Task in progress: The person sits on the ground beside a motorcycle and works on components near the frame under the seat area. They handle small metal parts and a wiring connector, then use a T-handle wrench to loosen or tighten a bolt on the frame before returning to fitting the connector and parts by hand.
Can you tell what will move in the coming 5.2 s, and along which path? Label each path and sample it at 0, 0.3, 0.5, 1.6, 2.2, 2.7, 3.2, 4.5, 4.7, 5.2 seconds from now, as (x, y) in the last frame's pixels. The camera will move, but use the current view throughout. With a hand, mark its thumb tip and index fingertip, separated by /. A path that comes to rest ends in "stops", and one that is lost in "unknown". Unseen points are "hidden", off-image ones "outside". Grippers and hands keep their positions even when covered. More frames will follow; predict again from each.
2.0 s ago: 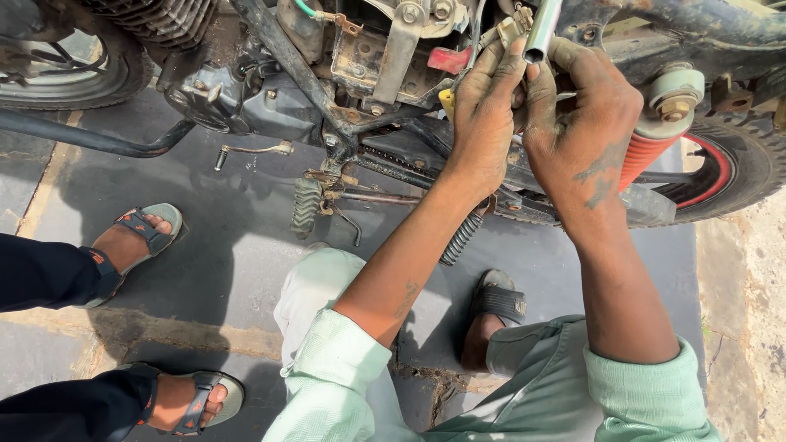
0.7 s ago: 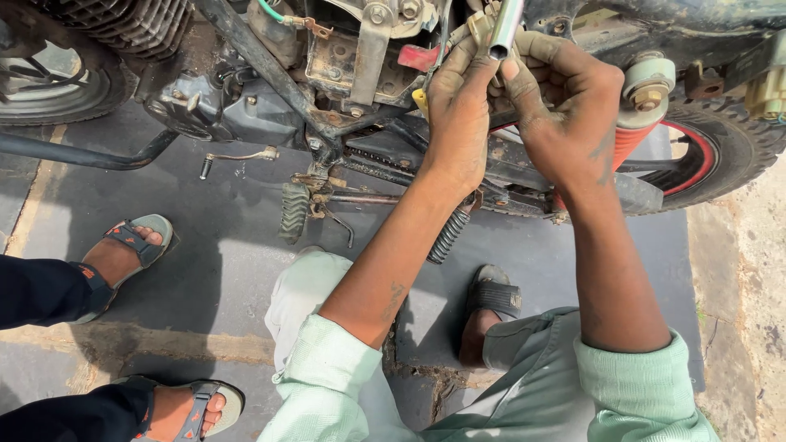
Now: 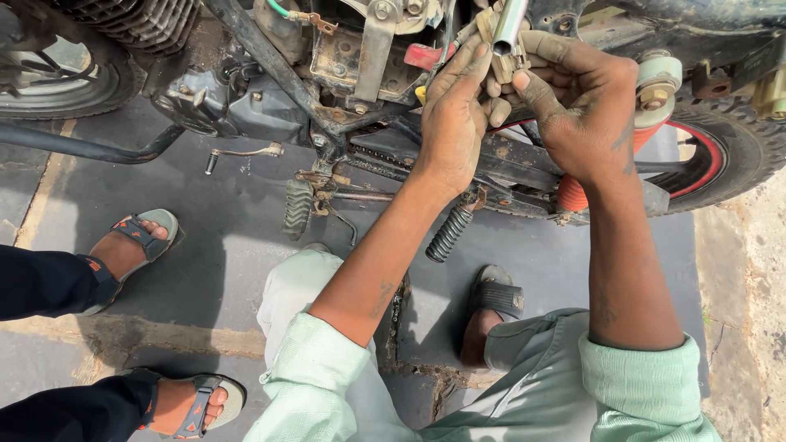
beige plastic wiring connector: (496, 47) (505, 53) (510, 47) (495, 29) (506, 37) (520, 44) (508, 54) (509, 47) (507, 52) (501, 51)
left hand: (480, 50)/(508, 33) (495, 57)/(503, 20) (496, 46)/(506, 16) (471, 24)/(487, 15) (482, 27)/(489, 8) (516, 23)/(507, 11) (513, 31)/(500, 11) (489, 38)/(515, 15) (490, 39)/(516, 19) (489, 21)/(503, 24)
right hand: (516, 75)/(516, 34) (494, 91)/(519, 33) (491, 76)/(516, 21) (507, 64)/(554, 10) (526, 66)/(537, 44) (536, 64)/(546, 42) (516, 74)/(524, 57) (496, 69)/(510, 58) (496, 76)/(509, 51) (509, 72)/(524, 47)

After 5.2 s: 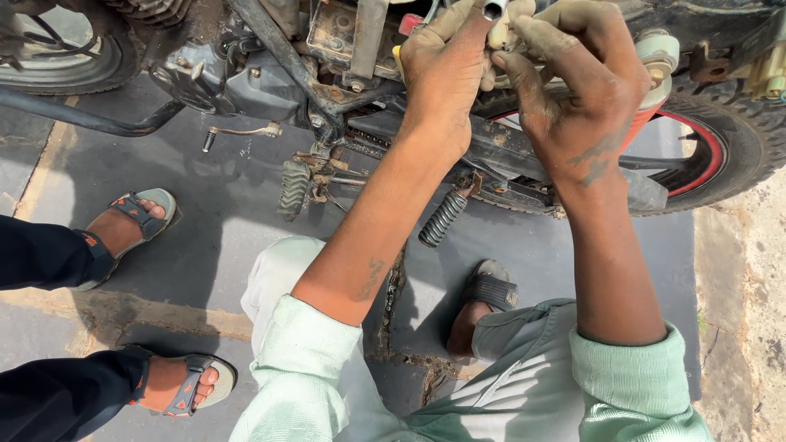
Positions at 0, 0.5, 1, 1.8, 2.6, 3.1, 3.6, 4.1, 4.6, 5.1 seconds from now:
beige plastic wiring connector: (501, 32) (519, 18) (519, 21) (516, 26) (508, 30) (492, 23) (493, 17) (498, 27) (498, 27) (507, 37)
left hand: (491, 2)/(506, 7) (497, 6)/(510, 4) outside/(511, 17) (493, 7)/(511, 28) (507, 21)/(515, 33) (496, 24)/(514, 6) (509, 28)/(518, 28) (491, 28)/outside (490, 25)/outside (502, 25)/outside
right hand: (507, 51)/(523, 24) (536, 40)/(541, 18) (524, 31)/(539, 31) (528, 41)/(541, 30) (512, 53)/(520, 21) (511, 37)/(499, 39) (510, 36)/(495, 43) (534, 39)/(506, 48) (517, 19)/outside (480, 62)/(503, 8)

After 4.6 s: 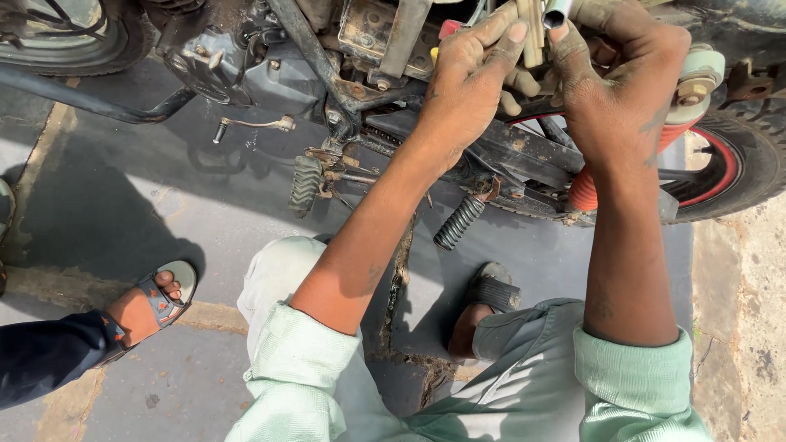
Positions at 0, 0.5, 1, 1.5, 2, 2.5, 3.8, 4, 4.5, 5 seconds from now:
beige plastic wiring connector: (532, 33) (540, 44) (546, 43) (536, 21) (534, 14) (532, 9) hidden hidden hidden (530, 10)
cable with red terminal cover: (450, 28) (450, 28) (450, 28) (450, 28) (450, 28) (450, 28) (484, 41) (490, 47) (489, 45) (486, 61)
left hand: (523, 31)/outside (536, 32)/outside (533, 27)/(554, 19) (516, 16)/(549, 34) (513, 15)/(557, 7) (512, 15)/(552, 16) (465, 60)/(458, 25) (464, 55)/(460, 36) (469, 67)/(471, 50) (472, 72)/(463, 45)
right hand: (556, 27)/(557, 3) (516, 67)/(543, 15) (537, 60)/(549, 26) (535, 57)/(540, 32) (537, 48)/(532, 42) (533, 47)/(538, 28) (631, 8)/(610, 17) (628, 14)/(624, 18) (571, 42)/(576, 22) (502, 69)/(514, 60)

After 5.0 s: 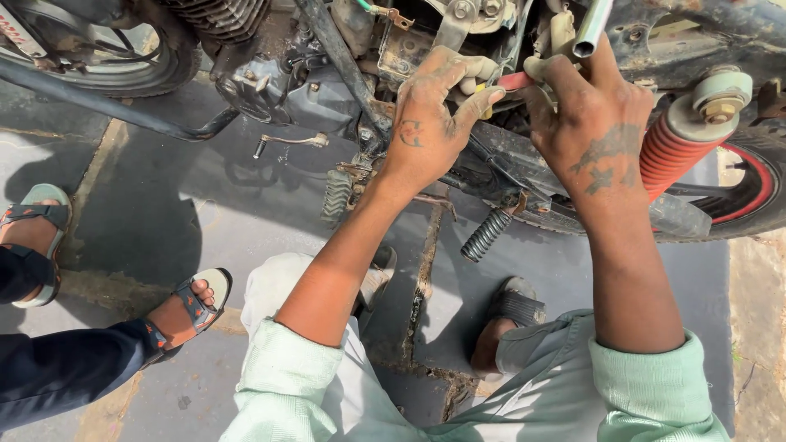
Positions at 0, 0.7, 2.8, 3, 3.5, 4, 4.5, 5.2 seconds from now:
T-handle socket wrench with blue grip: (593, 26) (593, 26) outside (638, 111) (434, 225) (431, 213) (435, 227) (447, 100)
left hand: (500, 92)/(493, 66) (494, 87)/(488, 71) (523, 80)/(539, 17) (427, 107)/(433, 68) (422, 52)/(435, 38) (455, 49)/(465, 7) (463, 54)/(475, 11) (548, 417)/(625, 288)
right hand: (530, 87)/(542, 79) (538, 85)/(537, 69) outside (760, 200)/(781, 117) (511, 341)/(445, 233) (410, 393)/(405, 253) (443, 417)/(400, 256) (416, 351)/(415, 237)

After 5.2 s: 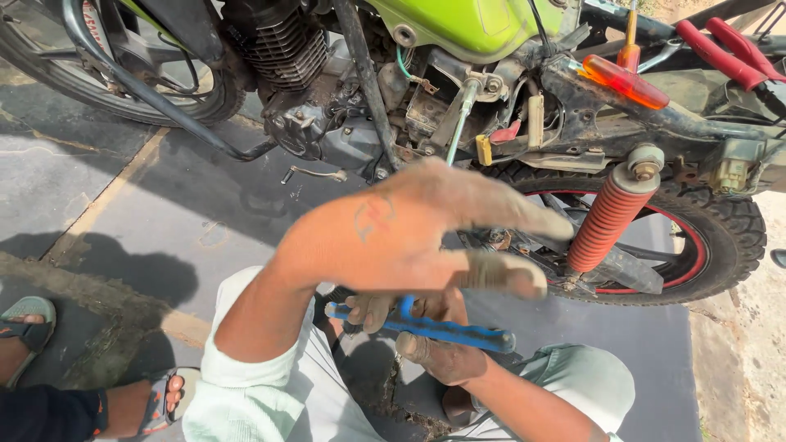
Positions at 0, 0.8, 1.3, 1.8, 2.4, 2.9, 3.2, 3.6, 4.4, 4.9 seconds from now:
T-handle socket wrench with blue grip: (452, 150) (440, 215) (446, 192) (437, 212) (416, 216) (421, 219) (423, 219) (429, 206) stops
left hand: (511, 296)/(554, 231) (506, 402)/(481, 355) (519, 357)/(477, 312) (479, 340)/(483, 309) (396, 287)/(399, 306) (307, 300)/(404, 258) (375, 150)/(460, 126) (457, 120)/(458, 114) (462, 103)/(465, 91) (463, 102)/(467, 90)
right hand: (413, 335)/(417, 253) (411, 315)/(417, 272) (403, 324)/(407, 292) (377, 318)/(379, 291) (395, 286)/(386, 276) (405, 283)/(381, 257) (413, 271)/(385, 231) (420, 277)/(378, 238) (414, 267)/(383, 234) (426, 250)/(396, 229)

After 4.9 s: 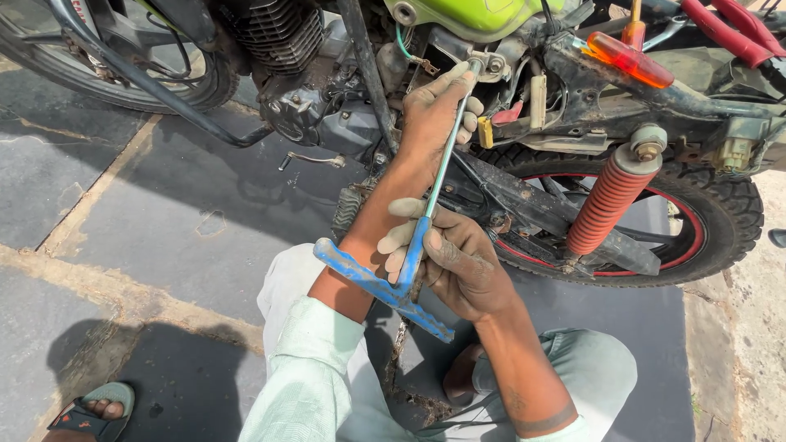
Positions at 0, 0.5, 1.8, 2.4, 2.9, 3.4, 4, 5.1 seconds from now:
left hand: (468, 78)/(471, 67) (465, 76)/(472, 67) (464, 76)/(471, 68) (459, 76)/(468, 70) (453, 77)/(463, 70) (468, 73)/(472, 70) (473, 75)/(469, 76) (458, 76)/(464, 53)
right hand: (435, 228)/(403, 209) (434, 230)/(400, 203) (428, 243)/(412, 216) (423, 246)/(409, 220) (427, 248)/(408, 210) (431, 244)/(412, 209) (426, 242)/(413, 210) (439, 239)/(423, 220)

